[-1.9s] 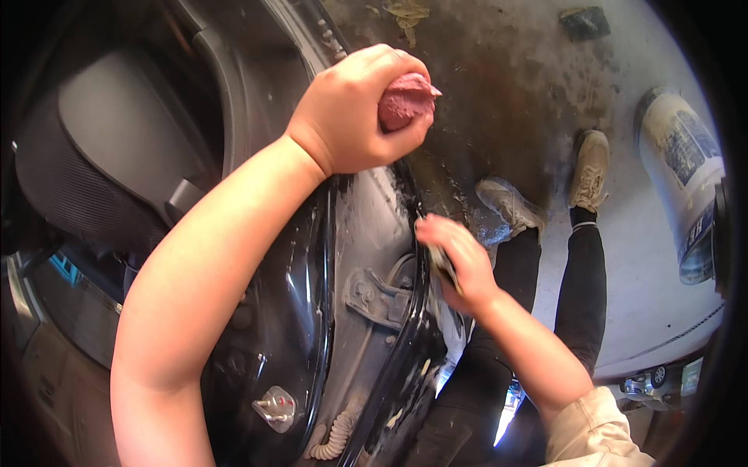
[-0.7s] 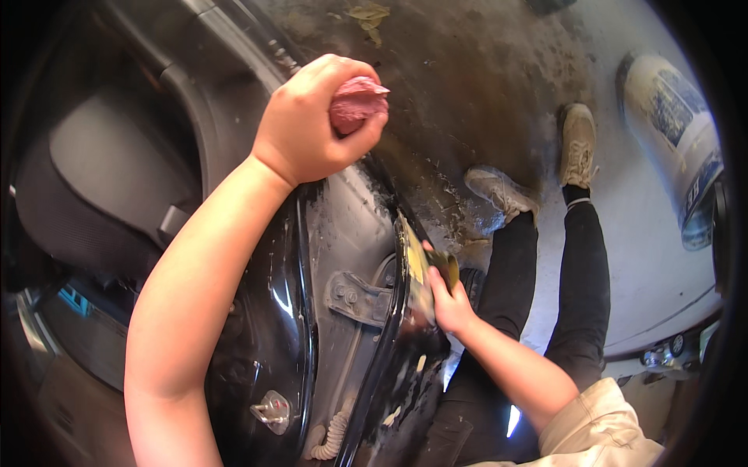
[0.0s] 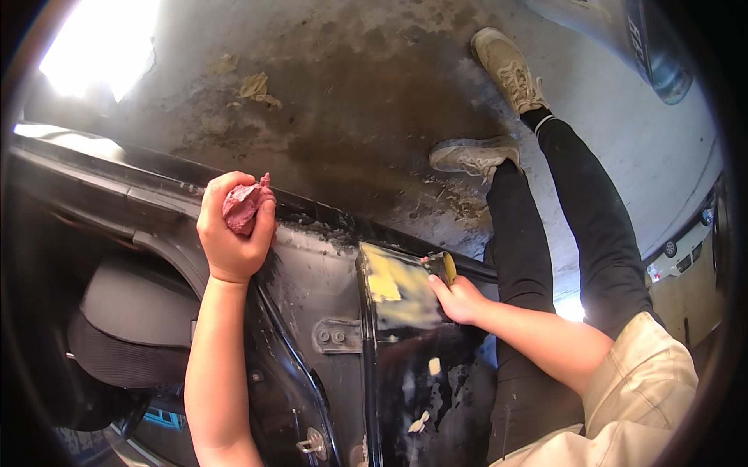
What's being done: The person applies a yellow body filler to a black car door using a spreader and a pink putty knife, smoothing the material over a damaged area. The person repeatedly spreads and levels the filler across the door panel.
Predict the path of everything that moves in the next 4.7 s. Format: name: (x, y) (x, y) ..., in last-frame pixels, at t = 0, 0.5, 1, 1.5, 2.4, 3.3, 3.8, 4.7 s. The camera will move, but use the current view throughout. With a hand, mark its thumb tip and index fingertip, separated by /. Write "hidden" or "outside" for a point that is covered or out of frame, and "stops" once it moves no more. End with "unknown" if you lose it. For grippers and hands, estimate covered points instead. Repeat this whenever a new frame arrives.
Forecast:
folded black and yellow sandpaper: (441, 267) (384, 245) (399, 250) (428, 257) (438, 276) (450, 291) (447, 338) (449, 329)
left hand: (264, 200)/(249, 180) (270, 194)/(253, 172) (264, 199)/(247, 178) (265, 200)/(248, 180) (268, 195)/(249, 175) (269, 196)/(253, 177) (271, 189)/(254, 170) (272, 186)/(258, 171)
right hand: (428, 277)/(424, 257) (374, 260)/(377, 248) (388, 265)/(388, 270) (417, 268)/(417, 278) (422, 289)/(413, 268) (434, 303)/(421, 284) (428, 331)/(413, 299) (431, 337)/(418, 302)

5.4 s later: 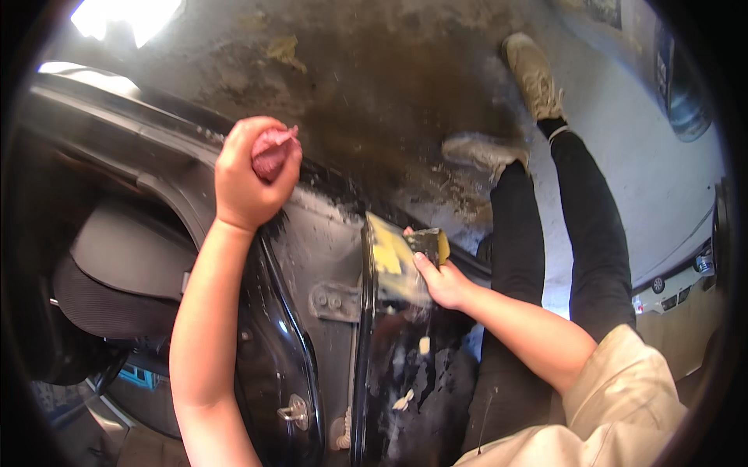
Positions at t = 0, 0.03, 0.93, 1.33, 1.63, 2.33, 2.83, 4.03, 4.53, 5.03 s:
pink cloth rag: (272, 153) (273, 154) (278, 154) (276, 151) (273, 149) (275, 151) (281, 150) (282, 146) (285, 144) (278, 148)
folded black and yellow sandpaper: (428, 246) (426, 246) (430, 250) (422, 309) (424, 309) (408, 236) (404, 263) (427, 298) (419, 323) (422, 241)
right hand: (410, 271)/(393, 250) (411, 258)/(394, 242) (415, 263)/(407, 264) (400, 315)/(388, 270) (404, 313)/(388, 273) (390, 255)/(375, 254) (383, 268)/(361, 242) (399, 302)/(373, 277) (395, 327)/(371, 288) (413, 248)/(396, 219)

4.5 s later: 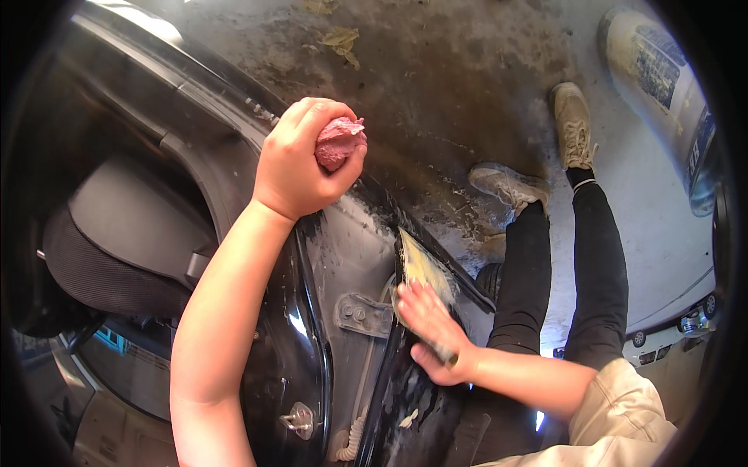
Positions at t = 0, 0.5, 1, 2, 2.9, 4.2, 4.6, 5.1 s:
pink cloth rag: (339, 142) (330, 145) (339, 141) (353, 132) (347, 134) (311, 130) (306, 124) (396, 351)
folded black and yellow sandpaper: (435, 346) (447, 265) (434, 268) (433, 233) (420, 228) (422, 292) (416, 258) (529, 266)
left hand: (354, 140)/(350, 116) (349, 143)/(343, 120) (354, 138)/(350, 115) (364, 133)/(354, 111) (359, 132)/(349, 109) (333, 130)/(323, 106) (331, 123)/(314, 103) (407, 377)/(409, 350)
right hand: (408, 346)/(394, 305) (436, 271)/(425, 239) (426, 279)/(411, 249) (416, 237)/(416, 241) (403, 226)/(403, 229) (405, 301)/(393, 260) (413, 273)/(404, 247) (527, 274)/(514, 286)

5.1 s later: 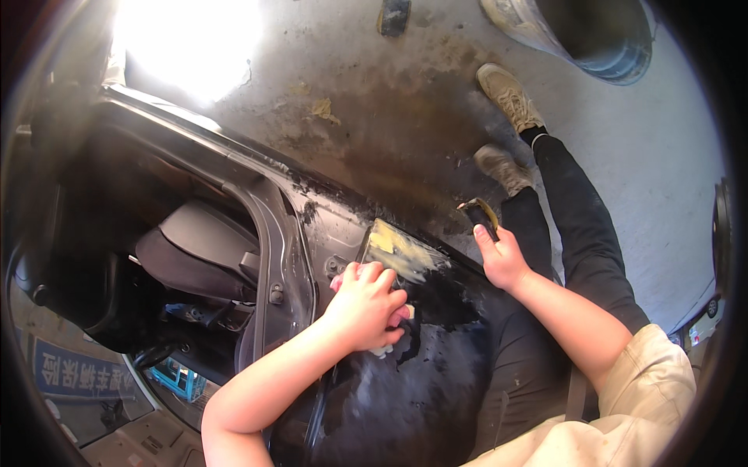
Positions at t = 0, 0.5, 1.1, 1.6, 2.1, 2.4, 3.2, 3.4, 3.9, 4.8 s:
pink cloth rag: (380, 306) (421, 262) (436, 266) (379, 233) (431, 259) (323, 217) (596, 144) (631, 100) (605, 119) (535, 165)
folded black and yellow sandpaper: (480, 218) (549, 210) (574, 200) (565, 203) (562, 203) (562, 199) (611, 176) (655, 129) (631, 152) (568, 201)
left hand: (394, 330)/(392, 306) (437, 269)/(421, 270) (451, 272)/(442, 272) (402, 233)/(391, 230) (450, 261)/(441, 257) (346, 213)/(334, 207) (589, 152)/(587, 129) (605, 173)/(589, 124) (558, 173)/(544, 152) (519, 168)/(526, 130)
right hand: (476, 223)/(478, 241) (552, 216)/(535, 221) (579, 205)/(559, 206) (573, 207)/(555, 212) (565, 211)/(556, 222) (565, 202)/(556, 209) (605, 194)/(592, 172) (650, 128)/(637, 101) outside (579, 216)/(560, 192)

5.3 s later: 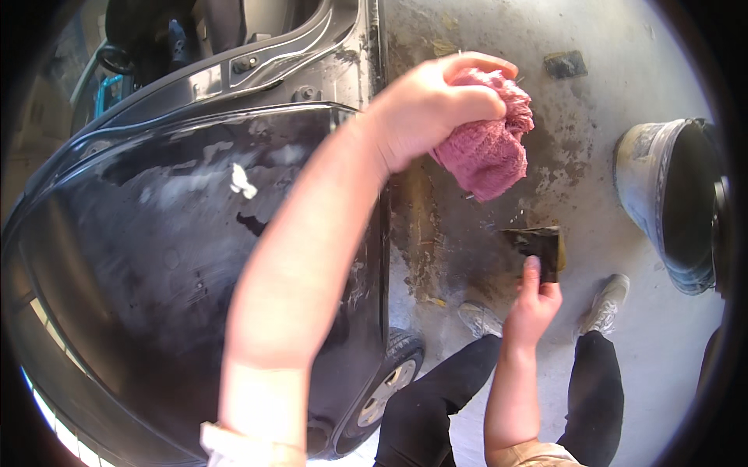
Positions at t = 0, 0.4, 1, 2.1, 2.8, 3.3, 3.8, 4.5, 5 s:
pink cloth rag: (485, 134) (325, 163) (307, 179) (314, 201) (295, 216) (294, 225) (299, 225) (301, 222) (312, 201)
folded black and yellow sandpaper: (536, 252) (463, 211) (384, 249) (409, 196) (374, 251) (373, 214) (376, 252) (374, 244) (370, 196)
left hand: (501, 108)/(508, 85) (311, 168)/(326, 146) (307, 201)/(323, 168) (317, 225)/(322, 196) (322, 267)/(319, 255) (318, 280)/(319, 262) (320, 278)/(322, 261) (320, 273)/(323, 257) (333, 250)/(354, 242)
right hand: (530, 257)/(527, 254) (451, 213)/(462, 212) (392, 254)/(374, 197) (410, 203)/(405, 189) (366, 263)/(376, 214) (362, 217)/(375, 181) (367, 265)/(373, 216) (366, 258)/(375, 210) (359, 210)/(378, 165)

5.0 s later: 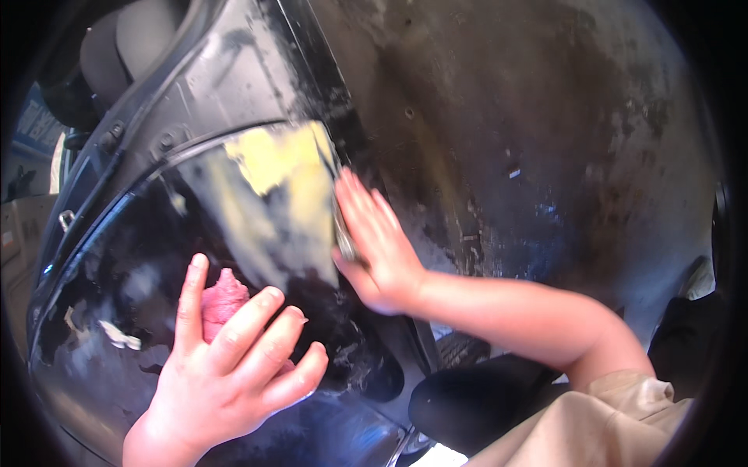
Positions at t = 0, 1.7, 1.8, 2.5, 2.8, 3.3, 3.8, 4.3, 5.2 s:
pink cloth rag: (227, 308) (221, 289) (220, 288) (221, 294) (222, 333) (191, 309) (188, 320) (193, 325) (204, 319)
folded black and yellow sandpaper: (345, 235) (348, 191) (348, 199) (340, 169) (359, 249) (333, 158) (362, 237) (356, 240) (329, 182)
left hand: (283, 363)/(302, 356) (283, 355)/(270, 357) (285, 355)/(271, 356) (271, 351)/(263, 349) (218, 335)/(205, 333) (187, 302)/(173, 318) (182, 309)/(167, 328) (186, 312)/(170, 329) (189, 311)/(175, 327)
right hand: (337, 257)/(339, 185) (328, 237)/(328, 167) (330, 238)/(331, 168) (323, 207)/(322, 138) (337, 253)/(335, 189) (313, 195)/(323, 128) (337, 248)/(337, 182) (335, 247)/(335, 182) (312, 224)/(316, 149)

